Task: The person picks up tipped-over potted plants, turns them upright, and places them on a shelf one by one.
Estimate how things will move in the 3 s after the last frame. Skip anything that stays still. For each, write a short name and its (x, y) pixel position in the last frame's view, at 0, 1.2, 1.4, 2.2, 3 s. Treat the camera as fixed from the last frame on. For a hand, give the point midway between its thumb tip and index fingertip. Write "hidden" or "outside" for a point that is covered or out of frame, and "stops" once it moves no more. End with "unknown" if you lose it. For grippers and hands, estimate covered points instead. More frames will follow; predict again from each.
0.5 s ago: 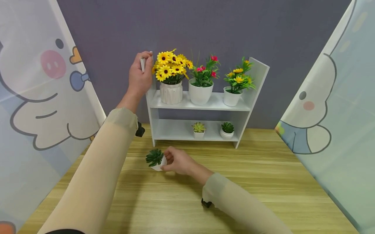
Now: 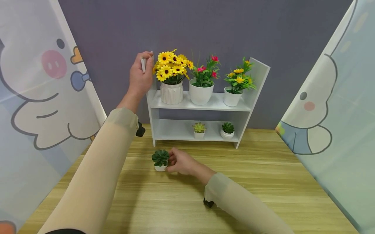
dark green succulent in a small white pot: (161, 161) (165, 147) (167, 140) (171, 131) (172, 128)
right hand: (164, 166) (167, 148) (170, 141) (173, 134) (174, 130)

